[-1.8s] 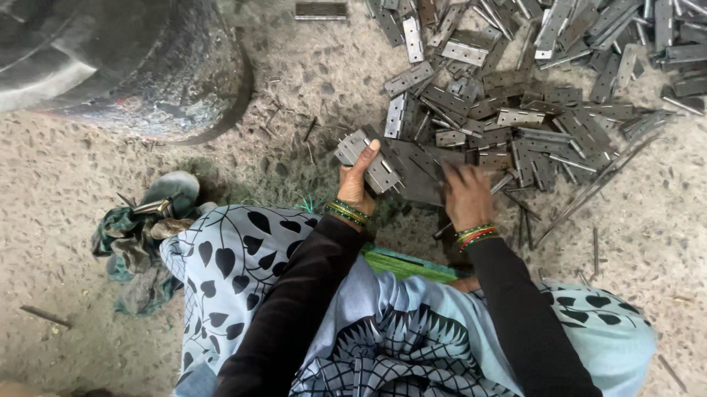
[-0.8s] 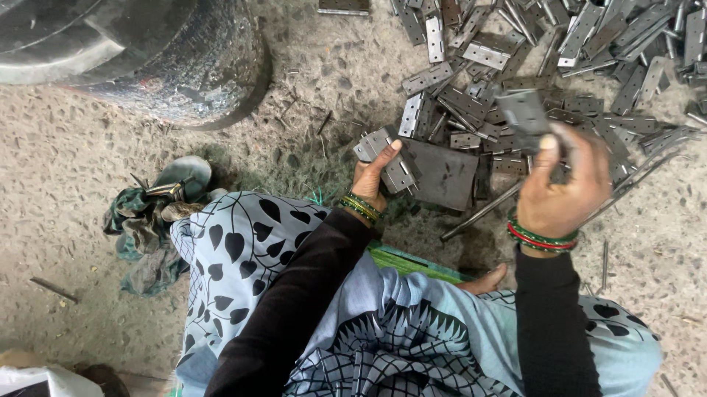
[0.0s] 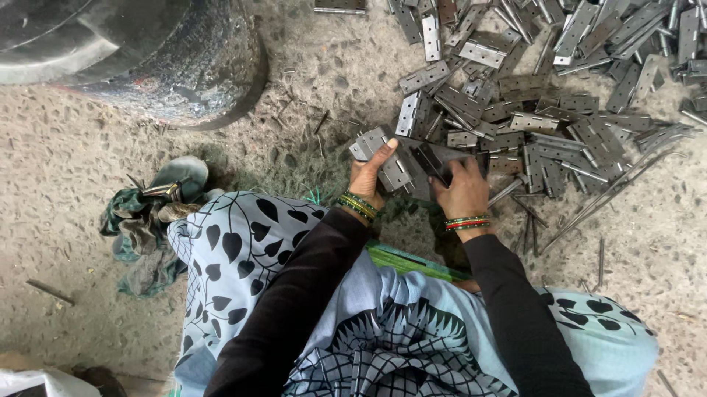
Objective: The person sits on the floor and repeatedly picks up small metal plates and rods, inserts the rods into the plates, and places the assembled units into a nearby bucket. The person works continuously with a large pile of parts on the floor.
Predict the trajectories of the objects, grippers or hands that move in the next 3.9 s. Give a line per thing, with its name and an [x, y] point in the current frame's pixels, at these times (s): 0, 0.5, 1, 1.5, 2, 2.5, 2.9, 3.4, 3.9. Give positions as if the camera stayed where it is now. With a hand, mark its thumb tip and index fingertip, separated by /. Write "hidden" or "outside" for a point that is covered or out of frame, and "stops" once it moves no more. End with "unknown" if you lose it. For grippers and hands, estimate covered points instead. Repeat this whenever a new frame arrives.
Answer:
first stack of metal hinges: [381, 160] [400, 159] [413, 168] [401, 155] [441, 171] [447, 166] [438, 165] [444, 171] [450, 164]
metal rod hammer: [497, 197] [497, 197] [497, 197] [497, 197] [483, 214] [688, 171] [490, 167] [461, 192] [454, 183]
left hand: [393, 144]/[390, 142] [410, 157]/[410, 145] [418, 168]/[418, 149] [420, 164]/[416, 151] [447, 195]/[449, 157] [451, 191]/[451, 157] stops
right hand: [435, 181]/[453, 168] [415, 188]/[429, 172] [451, 166]/[450, 161] [412, 189]/[419, 170] [470, 215]/[492, 220] [661, 202]/[643, 184] [522, 204]/[517, 231] [487, 207]/[479, 234] [463, 213]/[470, 223]

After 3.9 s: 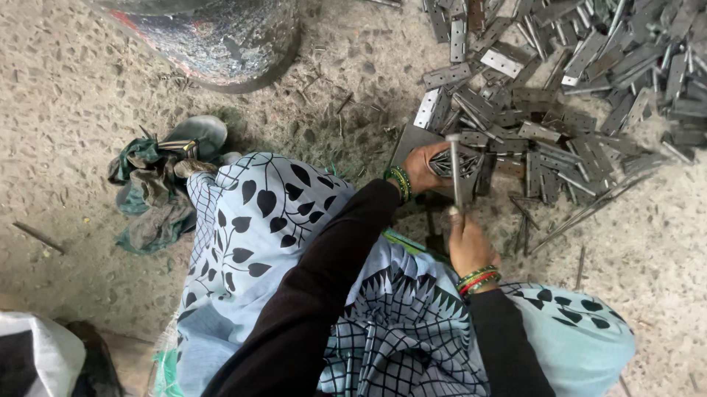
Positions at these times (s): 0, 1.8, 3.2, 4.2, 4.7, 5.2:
second stack of metal hinges: hidden hidden [429, 160] [410, 147] [429, 147] [412, 157]
metal rod hammer: [456, 179] [569, 261] stops
steel hinge: hidden hidden hidden [452, 134] [443, 151] hidden
left hand: [448, 191]/[454, 154] outside [428, 147]/[422, 153] [434, 146]/[422, 142] [428, 133]/[436, 140] [421, 151]/[423, 154]
right hand: [458, 210]/[460, 223] [520, 197]/[542, 185] [457, 160]/[445, 174] [463, 149]/[468, 139] [449, 154]/[459, 136] [545, 162]/[556, 158]

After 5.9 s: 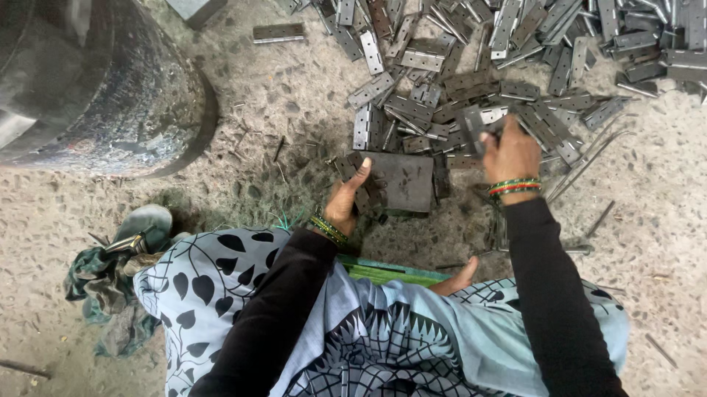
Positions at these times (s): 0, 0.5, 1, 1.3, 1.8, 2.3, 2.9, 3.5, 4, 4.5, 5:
second stack of metal hinges: [358, 180] [355, 180] [359, 180] [355, 183] [355, 180] [343, 180] [351, 183] [353, 182] [351, 181] [348, 175] [359, 178]
steel hinge: hidden [549, 120] [412, 152] hidden hidden hidden hidden hidden hidden hidden hidden
steel hinge: hidden hidden hidden hidden [487, 120] [403, 189] [428, 155] [391, 192] [393, 189] [440, 140] [375, 179]
left hand: [365, 166]/[372, 167] [370, 177]/[369, 168] [362, 165]/[369, 164] [369, 174]/[369, 170] [364, 170]/[366, 167] [354, 165]/[357, 165] [362, 169]/[364, 168] [378, 177]/[372, 170] [379, 180]/[369, 171] [368, 168]/[368, 169] [378, 177]/[369, 173]
right hand: [489, 138]/[505, 131] [540, 130]/[564, 122] [430, 150]/[444, 138] [488, 145]/[508, 123] [506, 124]/[508, 112] [414, 194]/[417, 170] [439, 173]/[434, 169] [407, 186]/[397, 194] [404, 183]/[397, 196] [452, 180]/[426, 163] [390, 194]/[404, 185]

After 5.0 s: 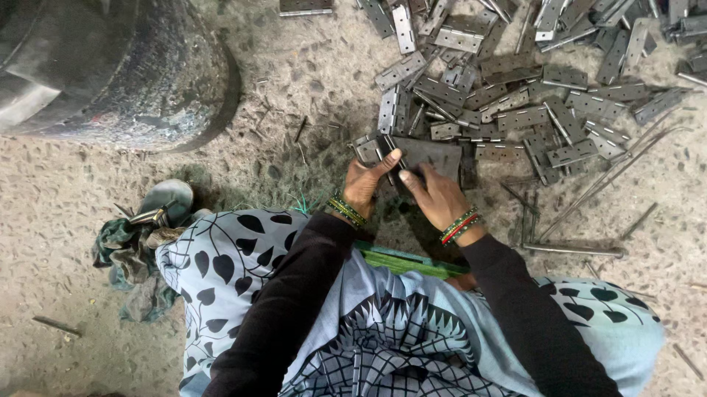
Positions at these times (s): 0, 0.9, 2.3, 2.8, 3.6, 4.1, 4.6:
second stack of metal hinges: [378, 158] [377, 159] [378, 150] [369, 150] [359, 140] [364, 131] [351, 131]
steel hinge: hidden hidden hidden hidden [471, 69] [418, 83] [371, 116]
left hand: [399, 157]/[389, 153] [390, 153]/[392, 159] [384, 142]/[357, 151] [373, 137]/[376, 131] [369, 135]/[372, 126] [351, 129]/[352, 123] [340, 127]/[346, 118]
right hand: [409, 177]/[424, 168] [394, 190]/[398, 159] [479, 90]/[492, 78] [460, 40]/[486, 15] [463, 75]/[492, 71] [424, 63]/[432, 47] [402, 105]/[429, 94]

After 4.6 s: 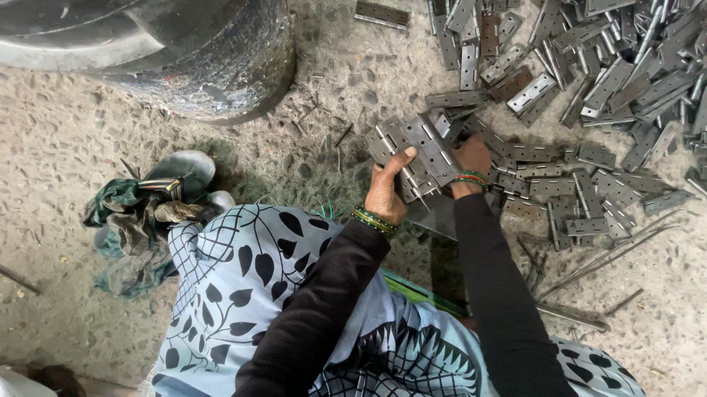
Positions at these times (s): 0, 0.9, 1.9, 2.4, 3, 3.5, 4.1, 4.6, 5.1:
second stack of metal hinges: [413, 158] [451, 195] [464, 203] stops
metal rod hammer: [572, 316] [572, 316] [572, 316] [572, 316] [584, 299] [594, 285] [532, 290] [532, 290] outside
long thin metal wires: [608, 256] [608, 256] [608, 256] [608, 256] [608, 256] [608, 256] [634, 319] outside outside
left hand: [409, 152]/[407, 143] [468, 207]/[466, 172] [466, 228]/[478, 197] [461, 233]/[475, 199] [454, 227]/[467, 198] [457, 229]/[472, 198] stops
right hand: [443, 141]/[470, 139] [471, 205]/[492, 174] [476, 228]/[489, 202] [528, 282]/[530, 281] [520, 293]/[517, 275] [622, 292]/[645, 295] [564, 253]/[585, 257] [551, 280]/[560, 289] [677, 318]/outside

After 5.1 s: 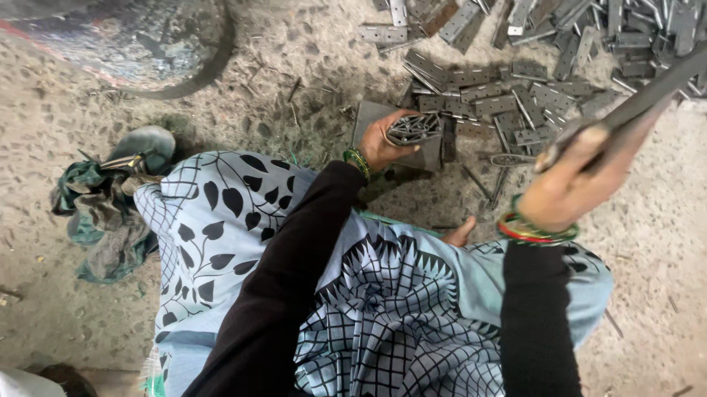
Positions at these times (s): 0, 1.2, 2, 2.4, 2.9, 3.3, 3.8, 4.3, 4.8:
second stack of metal hinges: [413, 128] [410, 134] [404, 138] [404, 138] [386, 122] hidden hidden hidden hidden
metal rod hammer: [624, 112] [433, 133] [422, 144] [426, 142] [494, 192] stops
long thin metal wires: [514, 160] [514, 160] [514, 160] [514, 160] [514, 160] [674, 191] [617, 190] stops
steel hinge: hidden hidden hidden hidden [456, 175] [456, 175] [456, 175] [461, 145] [396, 159]
left hand: [418, 150]/[422, 118] [419, 153]/[422, 126] [418, 154]/[417, 131] [415, 156]/[412, 130] [389, 127]/[383, 119] unknown
right hand: [589, 142]/[638, 112] [454, 158]/[471, 128] [445, 173]/[451, 147] [439, 174]/[444, 153] [494, 198]/[510, 196] [499, 155]/[509, 162] [506, 175]/[517, 175] [450, 159]/[467, 154] [403, 164]/[403, 175]

